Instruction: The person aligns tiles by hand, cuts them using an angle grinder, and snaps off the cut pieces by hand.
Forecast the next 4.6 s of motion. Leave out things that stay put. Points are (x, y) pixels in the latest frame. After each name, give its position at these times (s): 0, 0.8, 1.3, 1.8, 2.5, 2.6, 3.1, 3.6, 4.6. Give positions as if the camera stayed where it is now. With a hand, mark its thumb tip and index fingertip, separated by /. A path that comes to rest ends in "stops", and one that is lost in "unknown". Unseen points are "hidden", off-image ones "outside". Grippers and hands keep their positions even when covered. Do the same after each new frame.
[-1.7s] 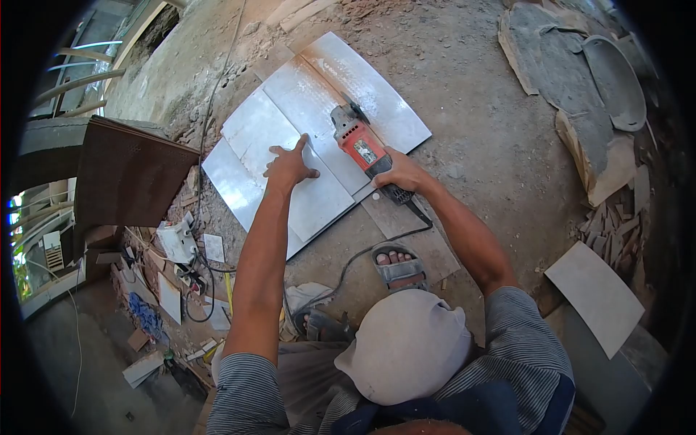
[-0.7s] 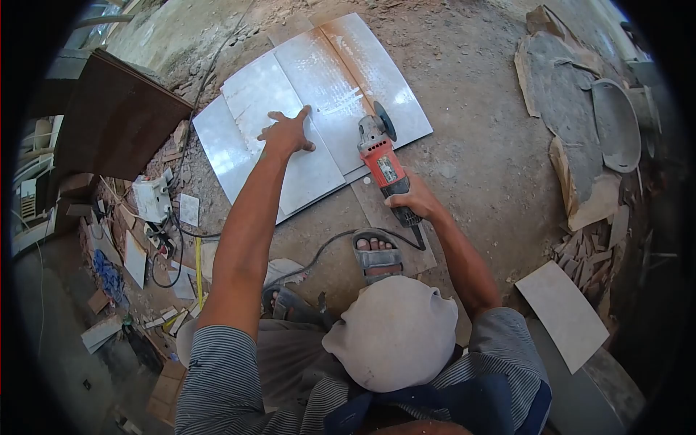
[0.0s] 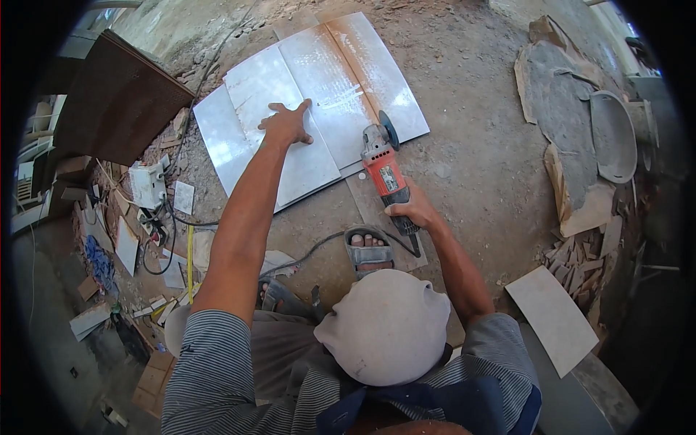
red angle grinder: (386, 175) (390, 153) (407, 89) (423, 110) (417, 109) (415, 105) (333, 35) (343, 45) (358, 71)
narrow white tile: (281, 122) (281, 122) (279, 123) (278, 118) (267, 103) (269, 103) (267, 99) (267, 105) (267, 105)
white tile with rust-colored cut line: (348, 88) (348, 88) (348, 88) (346, 85) (334, 63) (333, 63) (329, 69) (335, 76) (335, 76)
large glossy white tile: (221, 137) (221, 137) (221, 137) (222, 155) (218, 142) (221, 144) (220, 135) (230, 146) (225, 141)
left hand: (309, 143)/(306, 102) (309, 145)/(305, 102) (349, 180)/(354, 155) (342, 175)/(351, 156) (341, 148)/(352, 130) (341, 146)/(351, 128) (322, 123)/(315, 94) (236, 182)/(230, 192) (216, 180)/(217, 184)
right hand: (388, 210)/(392, 182) (388, 191)/(390, 162) (399, 135)/(394, 116) (417, 159)/(413, 137) (413, 154)/(413, 134) (408, 145)/(408, 125) (337, 64)/(338, 52) (348, 75)/(345, 67) (358, 106)/(360, 92)

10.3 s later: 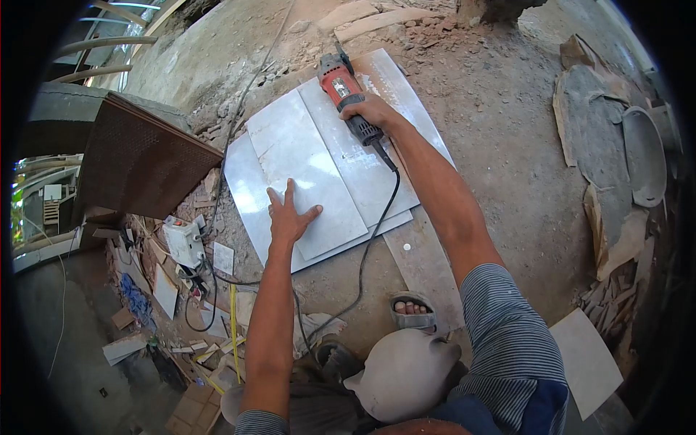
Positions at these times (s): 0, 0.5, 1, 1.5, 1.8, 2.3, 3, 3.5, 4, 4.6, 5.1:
red angle grinder: (344, 91) (356, 113) (349, 99) (354, 108) (360, 119) (353, 104) (358, 116) (363, 127) (360, 119) (366, 131) (367, 135)
right hand: (342, 117)/(345, 110) (358, 143)/(362, 133) (349, 127)/(352, 116) (355, 135)/(359, 125) (363, 151)/(368, 139) (352, 133)/(357, 125) (359, 146)/(363, 136) (364, 159)/(368, 148) (360, 149)/(364, 139) (369, 165)/(373, 151) (370, 169)/(374, 155)

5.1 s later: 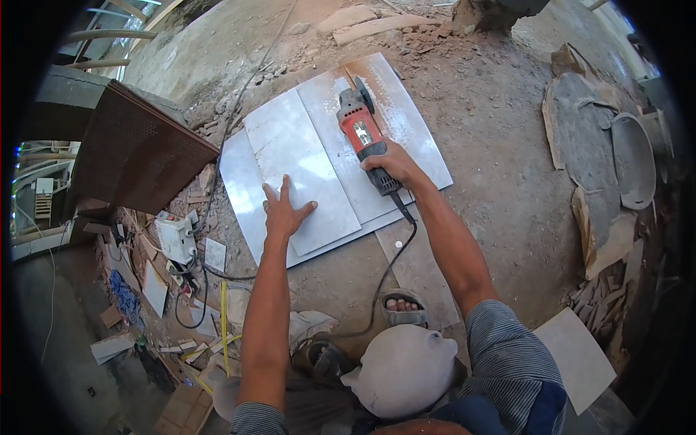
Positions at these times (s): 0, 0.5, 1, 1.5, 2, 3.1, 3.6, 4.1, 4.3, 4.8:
red angle grinder: (363, 134) (363, 135) (368, 144) (371, 151) (370, 148) (377, 162) (381, 171) (384, 177) stops
right hand: (365, 166)/(368, 153) (366, 166)/(370, 153) (372, 177)/(375, 160) (374, 183)/(376, 163) (373, 182)/(374, 162) (380, 196)/(383, 176) (384, 205)/(387, 184) (386, 211)/(389, 190) (390, 218)/(393, 195) (388, 213)/(391, 193)

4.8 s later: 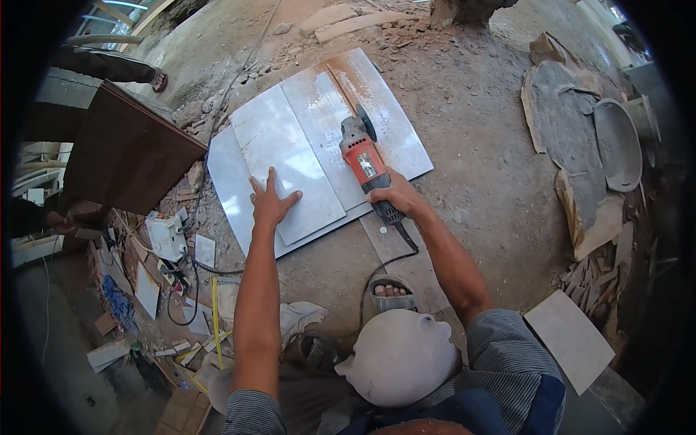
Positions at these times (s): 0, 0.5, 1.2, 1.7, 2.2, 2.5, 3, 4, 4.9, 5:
red angle grinder: (365, 164) (365, 166) (370, 174) (370, 175) (375, 183) (377, 188) (378, 191) (380, 198) (385, 207) (385, 206)
right hand: (370, 198)/(372, 179) (370, 199)/(373, 181) (374, 209)/(377, 190) (374, 211)/(378, 192) (379, 219)/(381, 201) (381, 223)/(383, 203) unknown

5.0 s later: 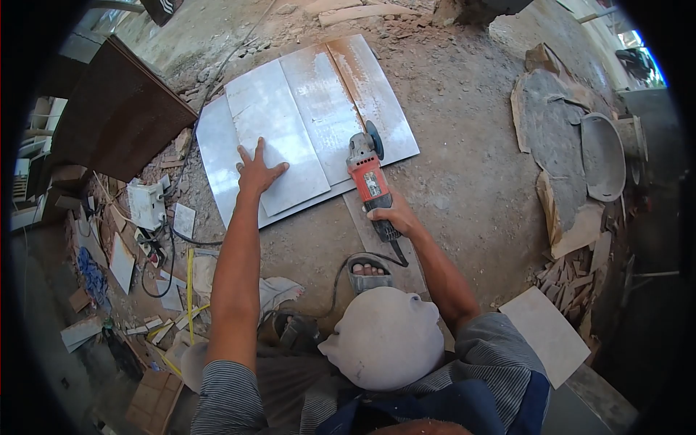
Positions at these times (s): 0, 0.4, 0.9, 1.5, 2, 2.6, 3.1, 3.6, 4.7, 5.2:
red angle grinder: (371, 183) (373, 187) (373, 191) (374, 192) (374, 193) (374, 191) (375, 195) (392, 183) (428, 175) (418, 173)
right hand: (372, 217)/(372, 196) (375, 223)/(374, 199) (376, 227)/(374, 203) (377, 227)/(374, 203) (377, 227)/(376, 203) (376, 225)/(380, 203) (377, 229)/(381, 208) (390, 220)/(389, 196) (423, 209)/(419, 194) (415, 207)/(412, 189)

